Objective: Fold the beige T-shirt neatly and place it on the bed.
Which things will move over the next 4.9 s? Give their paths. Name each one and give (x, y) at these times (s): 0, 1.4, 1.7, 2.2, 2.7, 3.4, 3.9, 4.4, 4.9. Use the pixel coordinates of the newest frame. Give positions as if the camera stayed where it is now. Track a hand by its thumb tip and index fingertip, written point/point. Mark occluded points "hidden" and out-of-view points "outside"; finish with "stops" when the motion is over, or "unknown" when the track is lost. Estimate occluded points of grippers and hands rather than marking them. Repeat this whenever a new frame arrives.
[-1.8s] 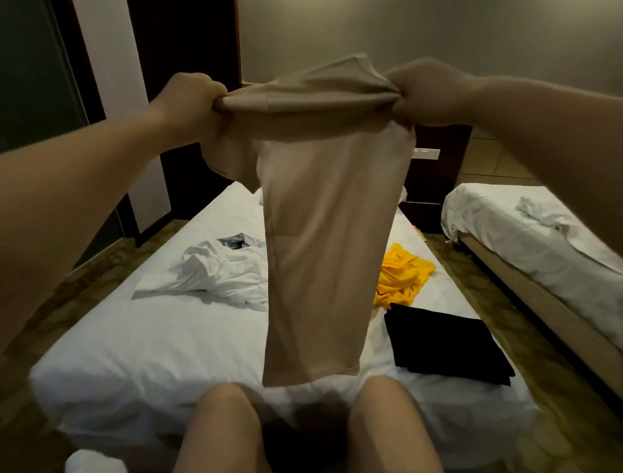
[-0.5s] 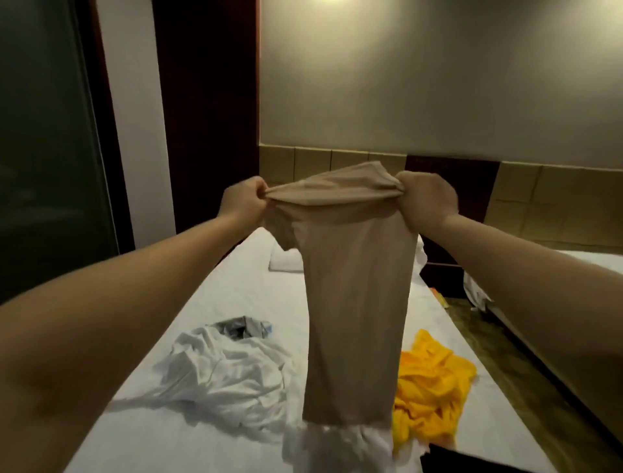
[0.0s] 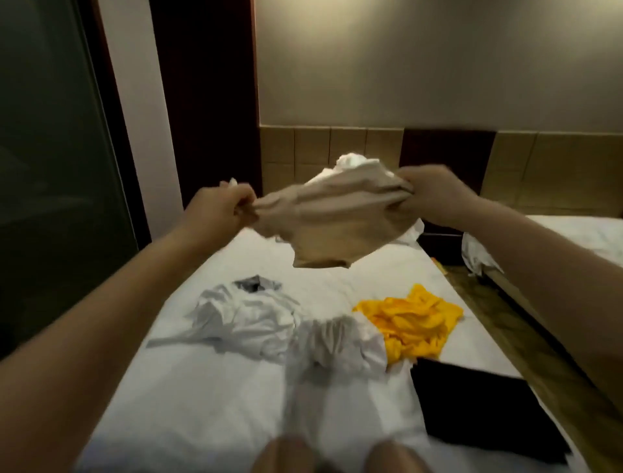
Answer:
beige T-shirt: (336, 215) outside outside outside (321, 464) (323, 460) (324, 458) (323, 466) (321, 408)
left hand: (253, 208)/(253, 205) (296, 467)/outside (316, 396)/(315, 399) (320, 343)/(318, 334) (322, 344)/(323, 343) (325, 349)/(334, 346) (322, 338)/(334, 333) (308, 351)/(302, 350) (289, 302)/(291, 297)
right hand: (390, 206)/(396, 200) (367, 460)/outside (354, 394)/(361, 410) (345, 345)/(348, 343) (355, 340)/(350, 343) (346, 350)/(335, 341) (347, 341)/(343, 333) (344, 343)/(352, 341) (345, 302)/(352, 298)

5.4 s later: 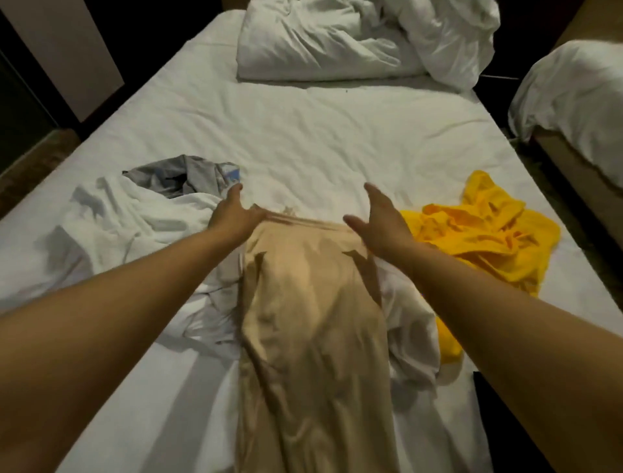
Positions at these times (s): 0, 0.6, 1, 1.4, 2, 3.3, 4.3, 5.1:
beige T-shirt: (316, 356) (312, 416) (314, 452) outside outside outside outside outside
left hand: (265, 209)/(240, 185) (297, 424)/(277, 363) outside outside outside outside outside outside
right hand: (345, 215)/(366, 183) (339, 419)/(346, 374) outside outside outside outside outside outside

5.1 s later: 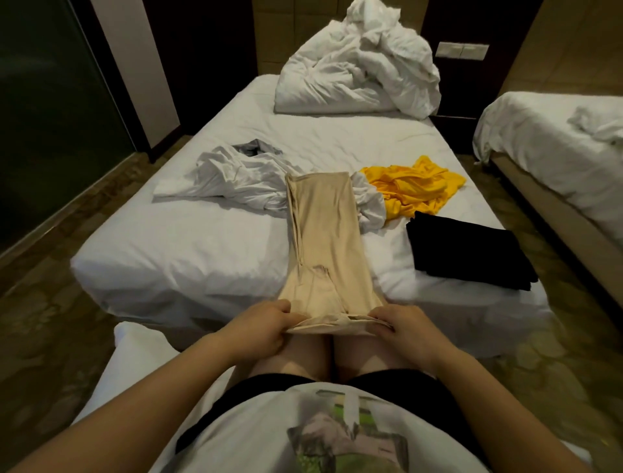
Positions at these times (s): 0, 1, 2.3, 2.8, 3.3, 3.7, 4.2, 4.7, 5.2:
beige T-shirt: (326, 254) (325, 299) (321, 253) (320, 249) (322, 250) (323, 248) (320, 249) (321, 269) (322, 273)
left hand: (287, 328)/(313, 320) (280, 351)/(278, 355) (291, 224)/(291, 230) (308, 263)/(301, 272) (300, 293)/(301, 293) (309, 283)/(302, 280) (290, 273)/(285, 281) (282, 301)/(283, 299) (281, 310)/(290, 294)
right hand: (364, 322)/(366, 329) (413, 356)/(407, 357) (345, 214)/(354, 216) (347, 267)/(350, 277) (351, 281)/(352, 292) (357, 279)/(357, 284) (363, 264)/(372, 263) (368, 296)/(369, 295) (363, 322)/(364, 308)

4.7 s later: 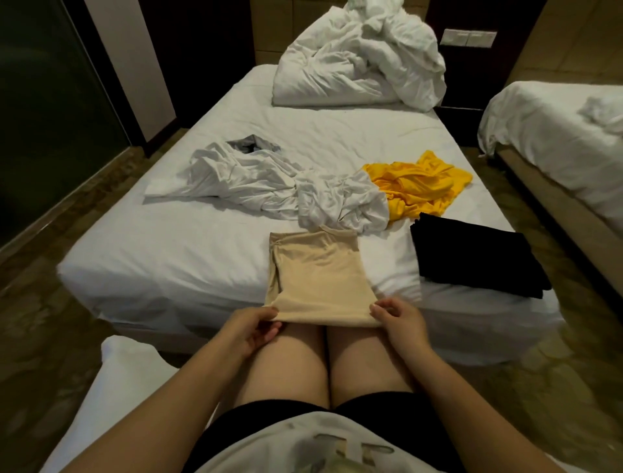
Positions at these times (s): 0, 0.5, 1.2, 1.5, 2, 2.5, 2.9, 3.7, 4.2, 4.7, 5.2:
beige T-shirt: (319, 280) (321, 285) (316, 285) (318, 273) (316, 264) (314, 266) (319, 261) (476, 226) (480, 246) stops
left hand: (278, 314)/(279, 313) (277, 326)/(286, 307) (271, 320)/(277, 315) (277, 269)/(275, 273) (278, 238)/(276, 248) (273, 249)/(261, 255) (286, 246)/(282, 250) (432, 200)/(420, 202) (442, 220)/(424, 216) (461, 243)/(451, 236) (462, 233)/(453, 220)
right hand: (370, 308)/(372, 308) (365, 338)/(366, 323) (374, 331)/(373, 322) (367, 274)/(366, 274) (349, 236)/(351, 241) (350, 241)/(362, 248) (350, 244)/(350, 255) (520, 206)/(517, 221) (522, 232)/(520, 241) (474, 241)/(478, 228) (476, 235)/(481, 222)

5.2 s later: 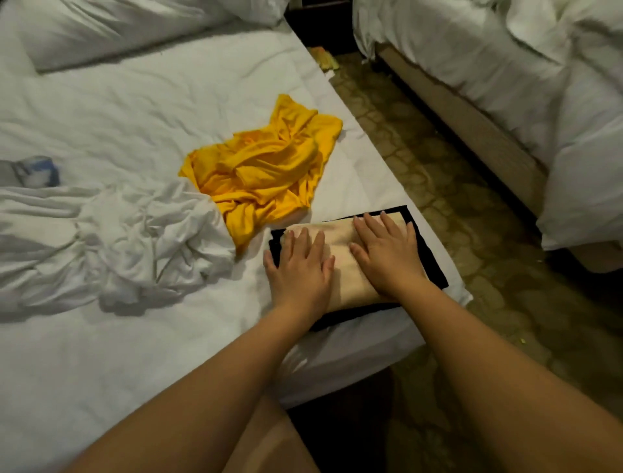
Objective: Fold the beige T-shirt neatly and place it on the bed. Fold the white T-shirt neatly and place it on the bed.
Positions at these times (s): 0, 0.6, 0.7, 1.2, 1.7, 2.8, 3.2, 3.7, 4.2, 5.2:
white T-shirt with black chest logo: (156, 244) (156, 244) (156, 244) (156, 244) (147, 236) outside outside (40, 468) (57, 465) (38, 448)
left hand: (329, 250)/(317, 226) (44, 306)/outside outside outside (50, 323)/(10, 293) outside outside outside outside outside
right hand: (351, 239)/(355, 212) (202, 227)/(212, 190) (154, 234)/(166, 199) (125, 267)/(146, 246) (139, 266)/(149, 273) outside outside (132, 403)/(109, 423) (148, 392)/(115, 405) (63, 265)/(70, 264)

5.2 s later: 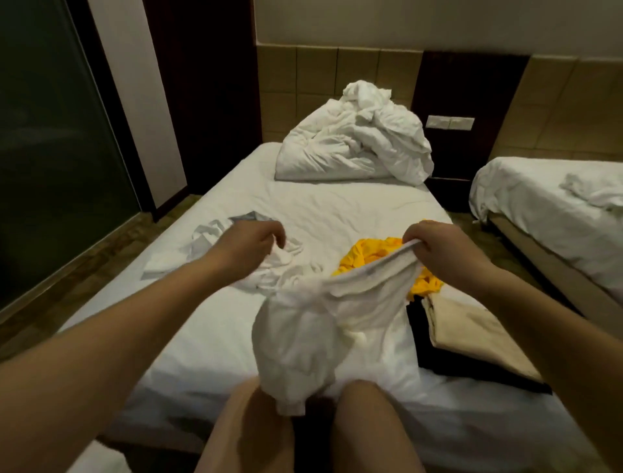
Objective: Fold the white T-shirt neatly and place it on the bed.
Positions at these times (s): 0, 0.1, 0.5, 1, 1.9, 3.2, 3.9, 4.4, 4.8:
white T-shirt with black chest logo: (321, 327) (344, 315) (360, 334) (352, 341) (347, 285) (401, 143) (340, 206) (353, 183) (348, 274)
left hand: (269, 237)/(284, 245) (256, 222)/(271, 232) (373, 285)/(361, 281) (295, 273)/(301, 285) (292, 227)/(284, 233) outside outside/(268, 1) outside (291, 114)/(282, 145)
right hand: (416, 242)/(405, 246) (422, 225)/(410, 228) (371, 210)/(360, 213) (412, 309)/(398, 288) (457, 164)/(451, 178) outside (494, 5)/(498, 14) outside (456, 143)/(444, 156)

